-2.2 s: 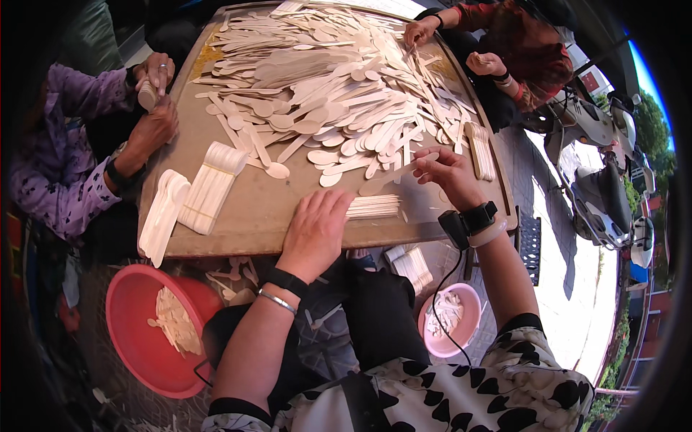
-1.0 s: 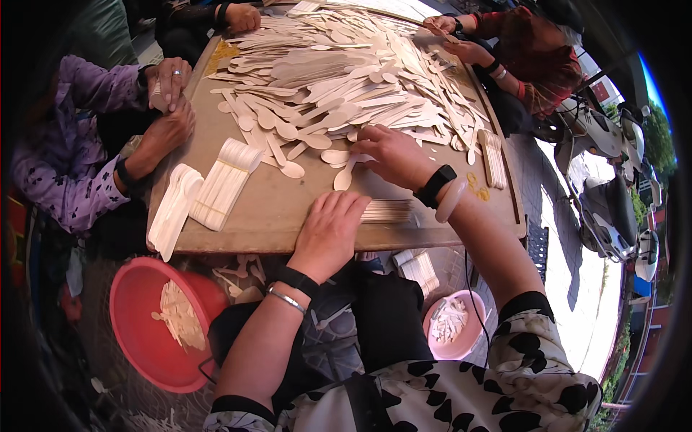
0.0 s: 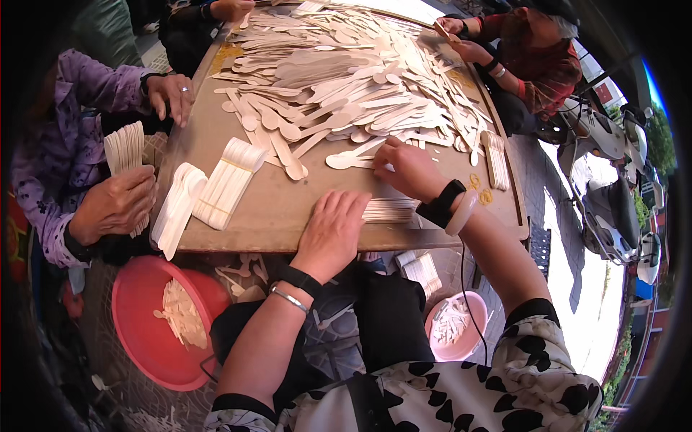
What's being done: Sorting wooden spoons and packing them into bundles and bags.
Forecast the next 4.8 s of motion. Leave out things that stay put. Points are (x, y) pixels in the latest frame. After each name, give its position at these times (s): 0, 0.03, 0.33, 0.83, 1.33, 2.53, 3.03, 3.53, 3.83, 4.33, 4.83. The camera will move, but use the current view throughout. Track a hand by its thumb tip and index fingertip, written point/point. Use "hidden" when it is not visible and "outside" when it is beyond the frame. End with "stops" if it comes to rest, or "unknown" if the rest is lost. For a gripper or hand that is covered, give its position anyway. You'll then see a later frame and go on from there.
wooden spoon: (357, 152) (357, 152) (357, 152) (357, 152) (357, 152) (353, 154) (353, 172) (375, 191) hidden hidden hidden
right hand: (378, 171)/(380, 166) (378, 170)/(380, 165) (383, 179)/(384, 172) (380, 189)/(377, 189) (427, 181)/(428, 178) (376, 155)/(372, 150) (373, 166)/(375, 164) (398, 155)/(394, 149) (420, 140)/(420, 139) (403, 169)/(400, 168) (400, 180)/(402, 177)

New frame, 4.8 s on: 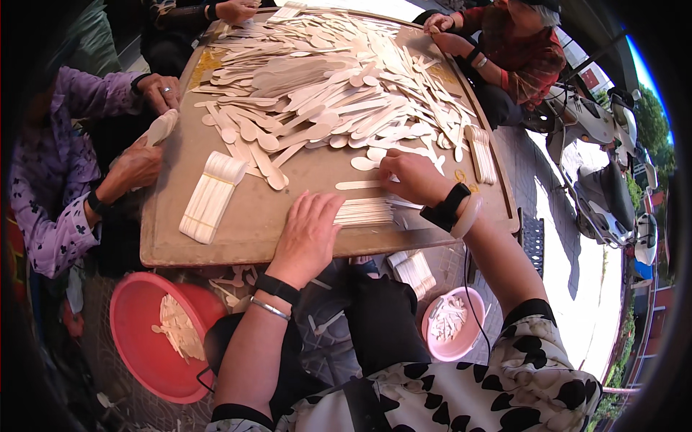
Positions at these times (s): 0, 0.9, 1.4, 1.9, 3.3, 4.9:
wooden spoon: (363, 185) (386, 164) (367, 183) hidden hidden hidden
right hand: (385, 180)/(387, 177) (403, 152)/(401, 147) (395, 181)/(394, 174) (401, 178)/(400, 175) (414, 161)/(412, 152) (398, 168)/(392, 164)

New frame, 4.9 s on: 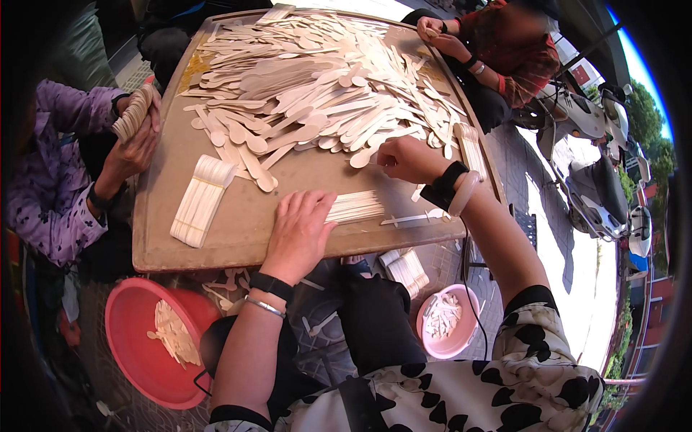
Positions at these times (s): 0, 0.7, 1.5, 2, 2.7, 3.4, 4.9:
wooden spoon: hidden (317, 167) (357, 176) hidden hidden hidden hidden
right hand: (387, 168)/(382, 164) (334, 179)/(337, 169) (389, 162)/(386, 157) (379, 172)/(376, 164) (378, 170)/(374, 167) (393, 146)/(388, 144) (385, 151)/(383, 151)

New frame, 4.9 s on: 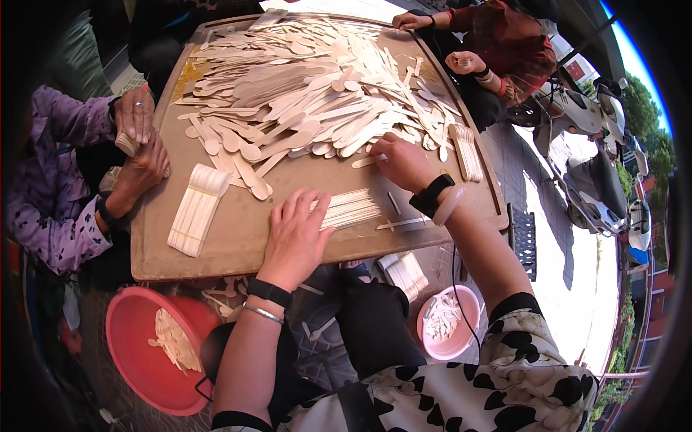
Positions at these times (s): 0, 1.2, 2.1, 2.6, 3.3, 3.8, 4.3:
wooden spoon: (371, 160) (386, 162) hidden hidden hidden hidden hidden
right hand: (379, 155)/(377, 155) (405, 147)/(406, 149) (362, 141)/(363, 151) (404, 149)/(404, 152) (365, 133)/(366, 144) (377, 169)/(372, 169) (355, 131)/(358, 143)

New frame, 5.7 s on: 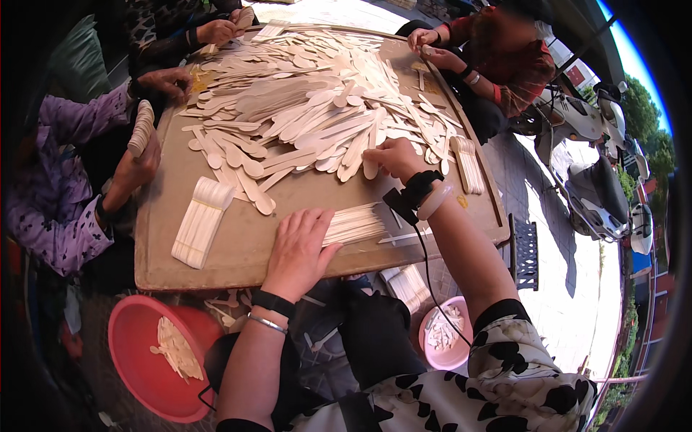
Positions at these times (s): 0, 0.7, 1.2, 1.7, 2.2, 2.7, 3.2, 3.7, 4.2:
wooden spoon: (371, 158) (360, 189) hidden hidden hidden hidden hidden hidden hidden
wooden spoon: hidden hidden (391, 172) (399, 161) (349, 195) hidden hidden hidden hidden
right hand: (364, 155)/(374, 162) (390, 185)/(386, 180) (404, 170)/(403, 167) (401, 167)/(400, 161) (388, 182)/(385, 176) (354, 160)/(361, 169) (392, 169)/(385, 168) (372, 168)/(366, 162) (376, 162)/(370, 164)

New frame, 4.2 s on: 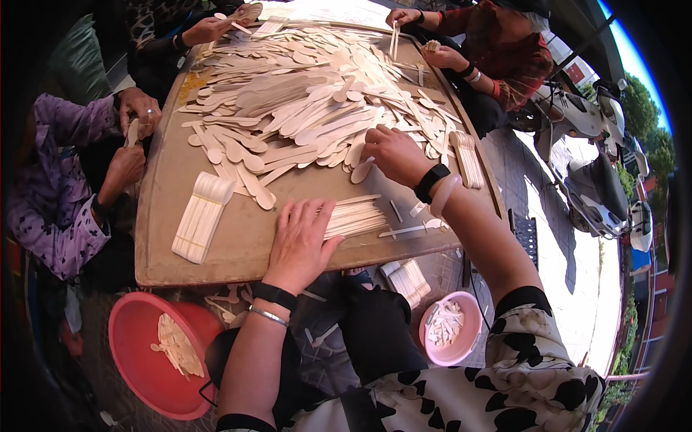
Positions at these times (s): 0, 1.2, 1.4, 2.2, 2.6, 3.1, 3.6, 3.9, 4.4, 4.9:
wooden spoon: hidden (394, 149) (402, 155) (352, 180) hidden hidden hidden hidden hidden hidden
wooden spoon: hidden hidden hidden hidden hidden hidden (404, 149) (389, 162) (353, 192) hidden
right hand: (377, 156)/(371, 158) (391, 150)/(389, 156) (404, 157)/(399, 156) (369, 181)/(366, 175) (357, 171)/(353, 167) (380, 162)/(383, 167) (417, 170)/(414, 170) (406, 171)/(398, 166) (374, 168)/(368, 162) (391, 137)/(391, 133)

